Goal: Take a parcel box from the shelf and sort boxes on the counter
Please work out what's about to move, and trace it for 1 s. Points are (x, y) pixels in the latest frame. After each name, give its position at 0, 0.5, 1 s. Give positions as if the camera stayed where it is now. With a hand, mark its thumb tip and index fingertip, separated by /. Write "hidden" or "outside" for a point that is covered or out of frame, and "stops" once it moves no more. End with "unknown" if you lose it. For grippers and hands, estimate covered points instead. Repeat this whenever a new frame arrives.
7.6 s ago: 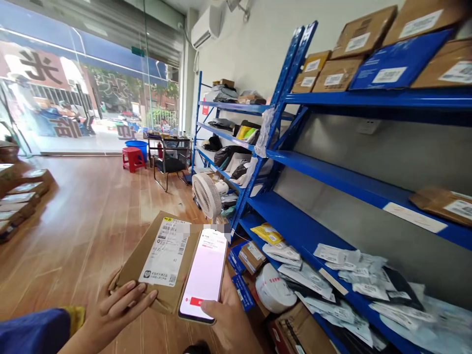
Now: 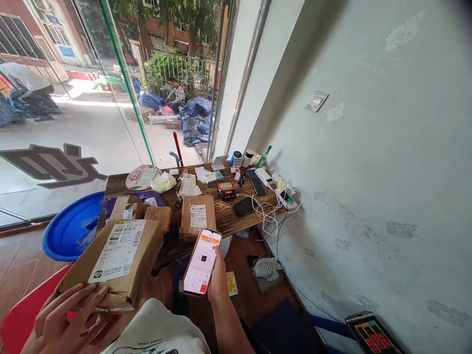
smartphone: (202, 262) (200, 261) (177, 264)
right hand: (216, 244)/(205, 245) (209, 249)/(206, 246) (177, 261)/(185, 247)

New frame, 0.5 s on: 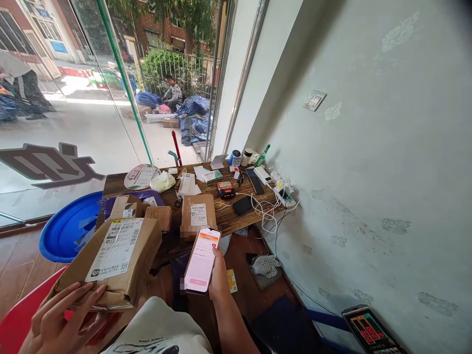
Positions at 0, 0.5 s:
smartphone: (202, 260) (179, 263)
right hand: (210, 247)/(207, 244) (179, 260)/(187, 246)

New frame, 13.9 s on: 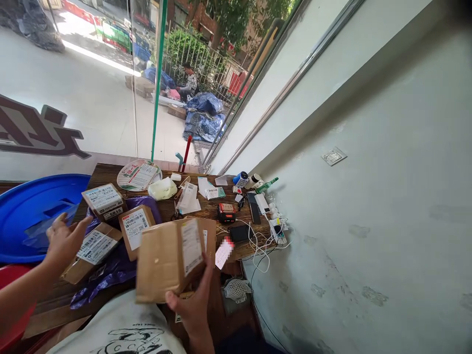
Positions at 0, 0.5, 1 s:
brown cardboard parcel with white and yellow shipping label: (171, 259) (109, 257) (65, 265)
right hand: (172, 289)/(203, 254) (109, 304)/(151, 244) (175, 257)/(192, 241)

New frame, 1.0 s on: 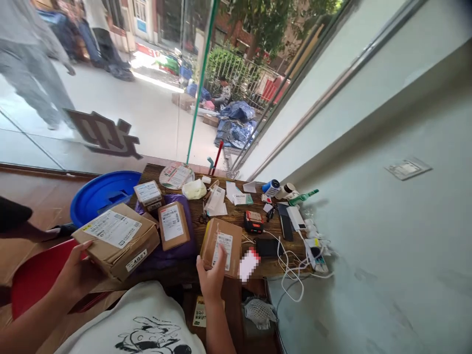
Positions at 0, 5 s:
brown cardboard parcel with white and yellow shipping label: (118, 241) (164, 231)

